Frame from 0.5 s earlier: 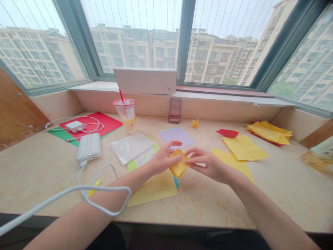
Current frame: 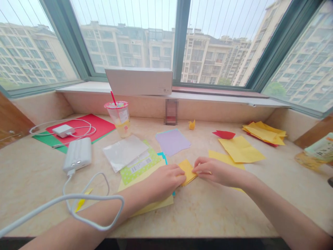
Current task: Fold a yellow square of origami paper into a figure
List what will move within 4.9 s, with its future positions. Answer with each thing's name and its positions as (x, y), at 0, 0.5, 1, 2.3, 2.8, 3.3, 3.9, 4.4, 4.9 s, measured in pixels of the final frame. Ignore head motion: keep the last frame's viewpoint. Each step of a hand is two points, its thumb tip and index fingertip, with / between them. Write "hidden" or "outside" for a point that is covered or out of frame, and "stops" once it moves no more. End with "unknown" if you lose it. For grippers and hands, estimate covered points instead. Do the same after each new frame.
folded yellow origami paper: (187, 172) (187, 171) (186, 171) (185, 171) (185, 171) (185, 170) (184, 172) (184, 176) (184, 180)
left hand: (181, 183)/(182, 187) (177, 183)/(188, 184) (174, 183)/(187, 185) (175, 185)/(191, 183) (175, 187)/(192, 186) (181, 188)/(192, 184) (173, 170)/(178, 171) (175, 177)/(180, 180) (182, 176)/(182, 174)
right hand: (198, 175)/(193, 178) (198, 173)/(193, 176) (198, 174)/(194, 176) (189, 167)/(190, 170) (190, 167)/(190, 168) (189, 168)/(186, 174) (195, 181)/(190, 185) (196, 184)/(189, 186) (196, 189)/(190, 193)

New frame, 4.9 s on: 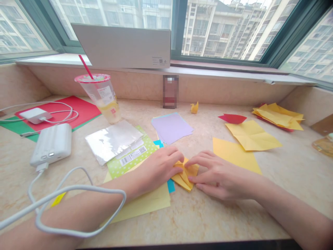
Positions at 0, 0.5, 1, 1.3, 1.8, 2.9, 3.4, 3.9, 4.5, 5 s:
folded yellow origami paper: (185, 174) (187, 171) (187, 169) (188, 170) (187, 171) (188, 170) (187, 169) (187, 168) (184, 163) (184, 163)
left hand: (182, 168)/(182, 166) (180, 183)/(181, 185) (186, 202)/(195, 189) (185, 205)/(193, 193) (186, 210)/(191, 192) (188, 213)/(195, 192) (188, 212)/(196, 192) (187, 212)/(194, 191) (177, 165)/(178, 149) (181, 167)/(181, 166)
right hand: (199, 185)/(192, 188) (201, 198)/(192, 195) (194, 162)/(190, 166) (188, 161)/(184, 158) (189, 160)/(187, 160) (191, 160)/(183, 158) (191, 161)/(185, 162) (191, 164)/(187, 160) (195, 154)/(195, 156) (197, 155)/(198, 155)

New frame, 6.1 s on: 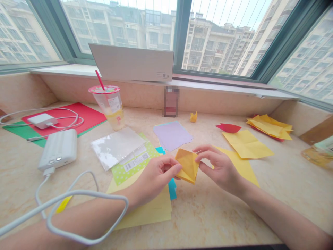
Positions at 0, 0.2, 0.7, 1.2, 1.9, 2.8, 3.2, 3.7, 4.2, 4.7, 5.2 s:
folded yellow origami paper: (187, 165) (187, 168) (188, 173) (187, 173) (192, 171) (192, 171) (194, 168) (187, 162) (183, 158) (184, 159) (187, 160)
left hand: (184, 166)/(183, 172) (186, 175)/(187, 162) (188, 170)/(192, 163) (190, 172)/(193, 171) (191, 176)/(202, 169) (191, 170)/(196, 170) (197, 177)/(198, 172) (193, 178)/(194, 184) (184, 166)/(188, 184) (187, 169)/(177, 190) (192, 176)/(187, 186)
right hand: (199, 162)/(197, 164) (202, 158)/(197, 162) (194, 165)/(189, 157) (196, 167)/(195, 172) (200, 167)/(190, 172) (201, 161)/(193, 156) (193, 167)/(192, 140) (187, 159)/(186, 132) (192, 171)/(188, 149) (190, 174)/(187, 170) (185, 161)/(187, 165)

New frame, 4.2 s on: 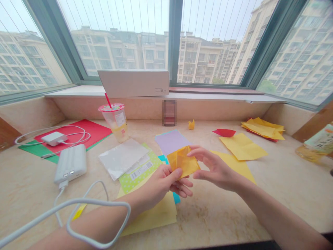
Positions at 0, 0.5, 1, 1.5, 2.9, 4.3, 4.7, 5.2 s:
left hand: (185, 169)/(190, 187) (187, 172)/(180, 193) (192, 177)/(189, 189) (191, 175)/(194, 179) (188, 169)/(193, 177) (188, 169)/(191, 172) (188, 170)/(191, 172) (188, 172)/(191, 175)
right hand: (192, 173)/(187, 154) (191, 176)/(188, 173) (186, 166)/(188, 169) (187, 165)/(190, 156) (190, 159)/(193, 148) (192, 160)/(195, 154) (194, 161)/(196, 162) (193, 165)/(198, 153)

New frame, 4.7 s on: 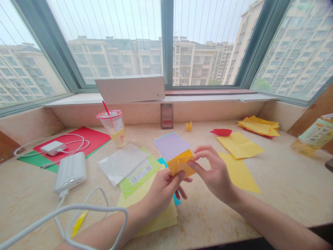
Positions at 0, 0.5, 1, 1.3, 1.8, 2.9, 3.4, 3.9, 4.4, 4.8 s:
folded yellow origami paper: (182, 165) (183, 165) (184, 166) (182, 165) (182, 165) (180, 175) (181, 176) (182, 176) (182, 170) (184, 172)
left hand: (186, 172)/(190, 174) (186, 173)/(190, 176) (187, 174)/(190, 176) (186, 172)/(190, 174) (186, 173)/(189, 176) (181, 169)/(188, 181) (182, 169)/(189, 179) (187, 174)/(189, 177) (187, 173)/(190, 176) (175, 173)/(180, 172)
right hand: (191, 162)/(194, 163) (191, 166)/(195, 154) (193, 162)/(195, 157) (193, 163)/(194, 160) (189, 166)/(192, 165) (189, 173)/(178, 171) (185, 174)/(180, 172) (187, 167)/(184, 155) (186, 166)/(184, 167) (187, 172)/(185, 172)

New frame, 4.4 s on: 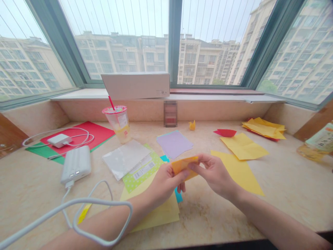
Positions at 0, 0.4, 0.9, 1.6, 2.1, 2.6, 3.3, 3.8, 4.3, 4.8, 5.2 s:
left hand: (190, 171)/(193, 174) (179, 170)/(184, 169) (182, 179)/(179, 179) (180, 179)/(177, 186) (177, 179)/(177, 184) (176, 181)/(178, 187) (176, 178)/(174, 183) (180, 177)/(174, 182) stops
right hand: (189, 164)/(187, 165) (190, 170)/(188, 169) (193, 183)/(193, 187) (192, 176)/(195, 181) (191, 176)/(197, 181) (186, 178)/(193, 181) (187, 177)/(190, 178) (188, 175)/(189, 178) stops

